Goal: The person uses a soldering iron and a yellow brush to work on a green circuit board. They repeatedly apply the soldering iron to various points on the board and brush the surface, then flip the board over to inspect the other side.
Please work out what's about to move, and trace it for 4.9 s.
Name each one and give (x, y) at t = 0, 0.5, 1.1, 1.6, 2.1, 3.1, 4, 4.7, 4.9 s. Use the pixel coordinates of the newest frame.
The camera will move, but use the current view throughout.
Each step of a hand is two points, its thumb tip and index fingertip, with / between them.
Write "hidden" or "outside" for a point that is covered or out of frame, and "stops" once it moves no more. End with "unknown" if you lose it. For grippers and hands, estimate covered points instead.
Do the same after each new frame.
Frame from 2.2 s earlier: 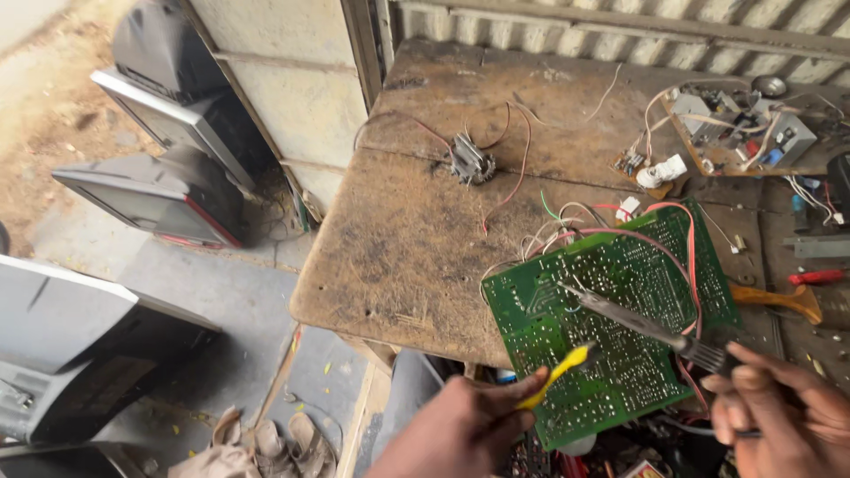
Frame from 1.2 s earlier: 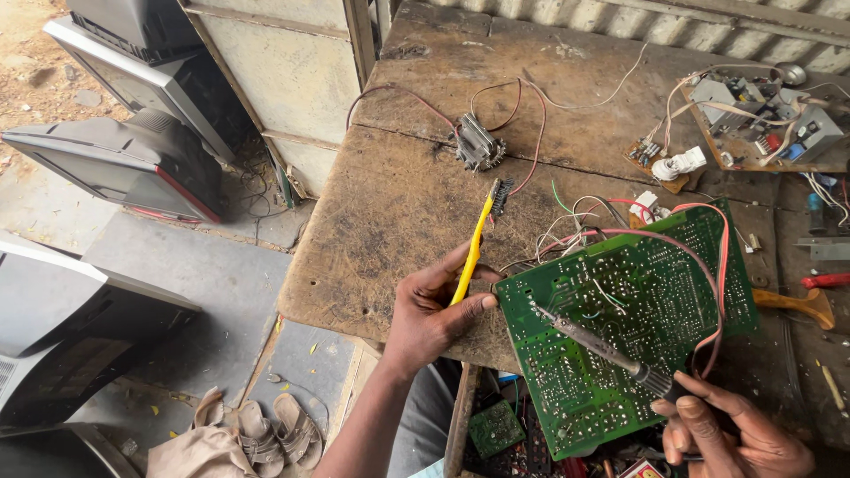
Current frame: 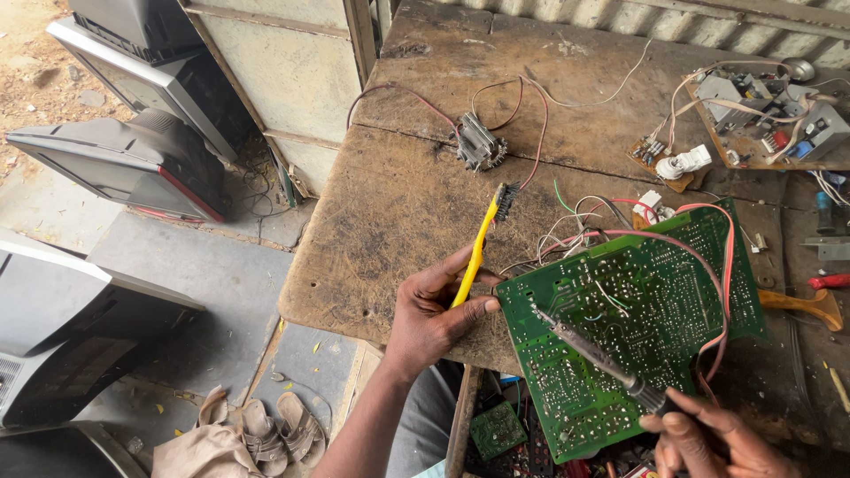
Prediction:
yellow toothbrush: (478, 247) (485, 249) (484, 251) (486, 252) (479, 255) (514, 319) (463, 292) (467, 244) (470, 242)
soldering iron: (628, 381) (600, 403) (596, 399) (582, 408) (589, 392) (583, 382) (695, 379) (671, 347) (668, 347)
left hand: (494, 307)/(482, 244) (497, 308)/(487, 248) (496, 308)/(487, 250) (496, 309)/(487, 251) (494, 308)/(481, 252) (502, 395)/(506, 328) (466, 348)/(463, 297) (489, 309)/(477, 242) (490, 309)/(479, 244)
right hand: (683, 434)/(667, 392) (646, 427)/(619, 442) (649, 428)/(624, 426) (609, 436)/(585, 441) (614, 429)/(619, 412) (615, 423)/(617, 401) (742, 432)/(705, 415) (743, 370)/(726, 346) (740, 372)/(723, 350)

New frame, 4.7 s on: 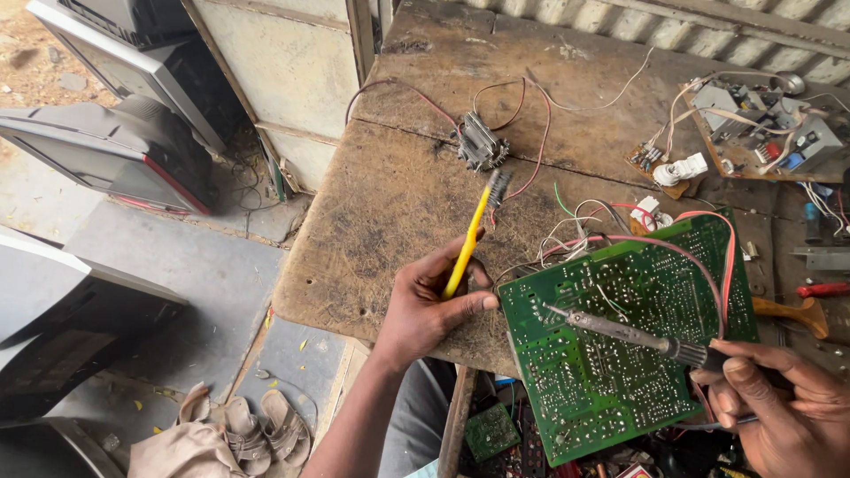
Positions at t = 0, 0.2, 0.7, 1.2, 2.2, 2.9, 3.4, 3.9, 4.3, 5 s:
yellow toothbrush: (471, 236) (474, 234) (476, 236) (480, 239) (484, 242) (483, 237) (470, 270) (528, 322) (514, 315) (452, 225)
soldering iron: (667, 347) (664, 347) (665, 348) (664, 339) (655, 338) (624, 384) (631, 373) (629, 373) (762, 390) (660, 393)
left hand: (491, 303)/(481, 235) (492, 303)/(483, 237) (492, 300)/(485, 238) (493, 301)/(490, 239) (491, 300)/(489, 246) (492, 298)/(488, 246) (468, 314)/(464, 265) (508, 409)/(507, 330) (518, 405)/(523, 333) (466, 265)/(463, 232)
right hand: (737, 371)/(721, 347) (734, 373)/(717, 350) (732, 371)/(717, 351) (726, 363)/(715, 335) (710, 358)/(704, 335) (668, 426)/(662, 402) (672, 402)/(673, 379) (677, 410)/(680, 388) (789, 439)/(745, 423) (714, 464)/(731, 419)

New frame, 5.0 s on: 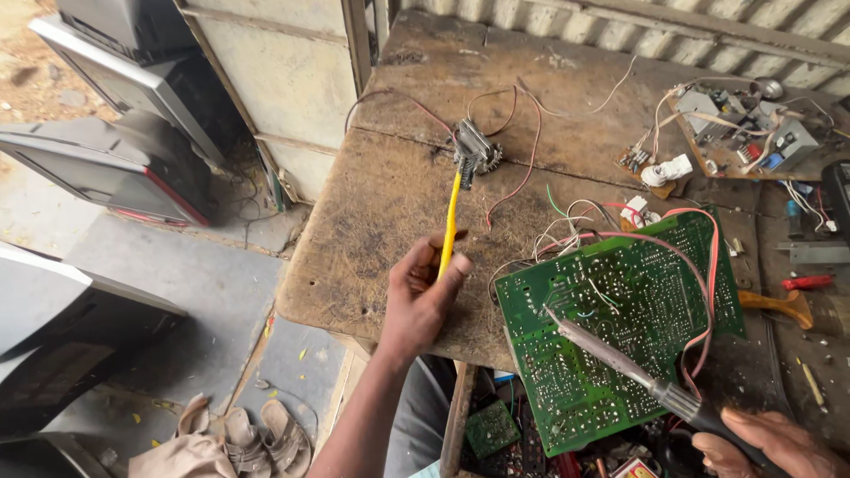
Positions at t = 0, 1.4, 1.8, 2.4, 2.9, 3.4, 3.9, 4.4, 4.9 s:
yellow toothbrush: (452, 226) (476, 250) (478, 249) (479, 250) (479, 253) (501, 288) (517, 309) (522, 328) (571, 392)
soldering iron: (657, 388) (611, 395) (598, 390) (583, 379) (587, 377) (594, 376) (594, 376) (802, 414) (738, 384)
left hand: (466, 264)/(462, 232) (493, 306)/(491, 254) (493, 306)/(492, 255) (494, 305)/(492, 256) (488, 300)/(490, 257) (492, 345)/(487, 291) (522, 390)/(507, 317) (507, 390)/(508, 321) (527, 434)/(542, 381)
right hand: (712, 456)/(727, 411) (653, 474)/(653, 426) (621, 474)/(633, 423) (609, 462)/(613, 420) (645, 463)/(614, 418) (636, 456)/(632, 410) (636, 450)/(629, 422) (738, 426)/(740, 397) (760, 428)/(749, 398)

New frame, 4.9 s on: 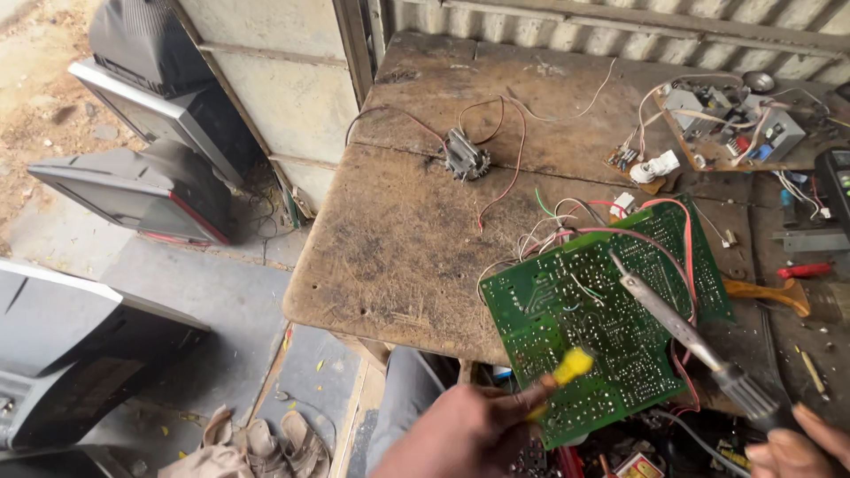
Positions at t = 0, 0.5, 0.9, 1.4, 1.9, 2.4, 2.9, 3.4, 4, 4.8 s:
yellow toothbrush: (552, 381) (448, 231) (441, 248) (443, 258) (440, 260) (442, 261) (491, 298) (542, 385) (495, 309) (441, 249)
soldering iron: (722, 370) (640, 360) (633, 362) (628, 361) (620, 353) (617, 353) (614, 353) (720, 351) (724, 369) (645, 340)
left hand: (512, 423)/(525, 372) (467, 276)/(468, 245) (471, 294)/(469, 252) (474, 297)/(473, 261) (475, 298)/(475, 267) (479, 293)/(470, 250) (487, 369)/(474, 309) (489, 410)/(516, 351) (499, 410)/(495, 342) (480, 292)/(478, 248)
right hand: (746, 413)/(735, 384) (706, 392)/(692, 370) (694, 391)/(679, 369) (676, 385)/(671, 367) (658, 373)/(657, 354) (652, 374)/(652, 360) (650, 375)/(650, 358) (766, 401)/(744, 404) (784, 417)/(763, 411) (704, 359)/(689, 346)

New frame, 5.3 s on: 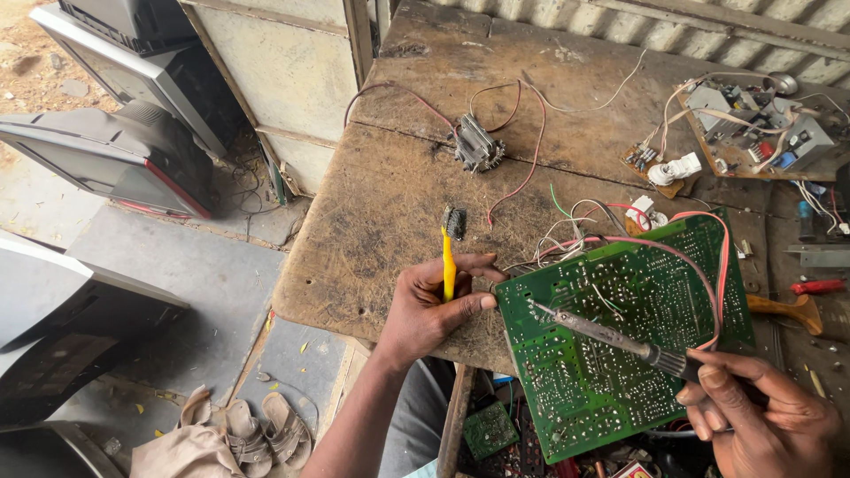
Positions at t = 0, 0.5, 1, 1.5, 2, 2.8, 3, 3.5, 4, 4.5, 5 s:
yellow toothbrush: (448, 256) (448, 259) (451, 259) (450, 265) (450, 265) (450, 262) (450, 263) (459, 269) (493, 295) (516, 313) (532, 317)
left hand: (492, 304)/(493, 262) (492, 304)/(492, 263) (496, 305)/(496, 267) (497, 310)/(499, 285) (497, 309)/(497, 286) (497, 306)/(498, 283) (498, 307)/(499, 284) (486, 302)/(477, 261) (498, 367)/(477, 305) (518, 396)/(508, 320) (530, 405)/(537, 330)
right hand: (713, 375)/(698, 361) (718, 381)/(705, 364) (719, 379)/(710, 360) (714, 373)/(716, 345) (713, 377)/(714, 348) (698, 370)/(694, 352) (698, 366)/(694, 345) (689, 359)/(682, 340) (686, 363)/(680, 345) (679, 366)/(676, 347) (712, 368)/(698, 360)

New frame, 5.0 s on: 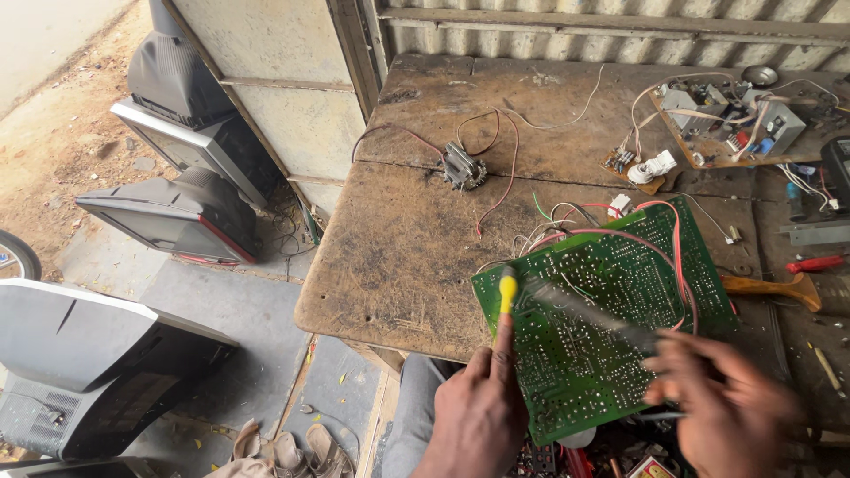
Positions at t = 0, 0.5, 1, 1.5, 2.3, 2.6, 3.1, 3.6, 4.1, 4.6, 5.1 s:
yellow toothbrush: (505, 311) (509, 311) (459, 290) (442, 279) (453, 278) (452, 280) (493, 304) (551, 392) (501, 306) (461, 314) (442, 302)
soldering iron: (631, 333) (742, 351) (635, 353) (618, 349) (618, 337) (617, 339) (611, 341) (738, 341) (733, 352) (671, 370) (635, 378)
left hand: (510, 393)/(508, 321) (514, 371)/(512, 314) (463, 338)/(457, 290) (470, 321)/(442, 265) (482, 320)/(455, 262) (481, 318)/(453, 260) (500, 385)/(475, 310) (501, 402)/(521, 344) (501, 389)/(508, 317) (453, 365)/(455, 326) (449, 345)/(443, 315)
right hand: (680, 348)/(669, 343) (805, 392)/(768, 400) (683, 378)/(674, 364) (669, 369)/(661, 361) (660, 353)/(658, 333) (656, 351)/(654, 338) (653, 354)/(652, 346) (754, 387)/(733, 372) (797, 391)/(762, 398) (733, 408)/(719, 386) (692, 402)/(683, 386)

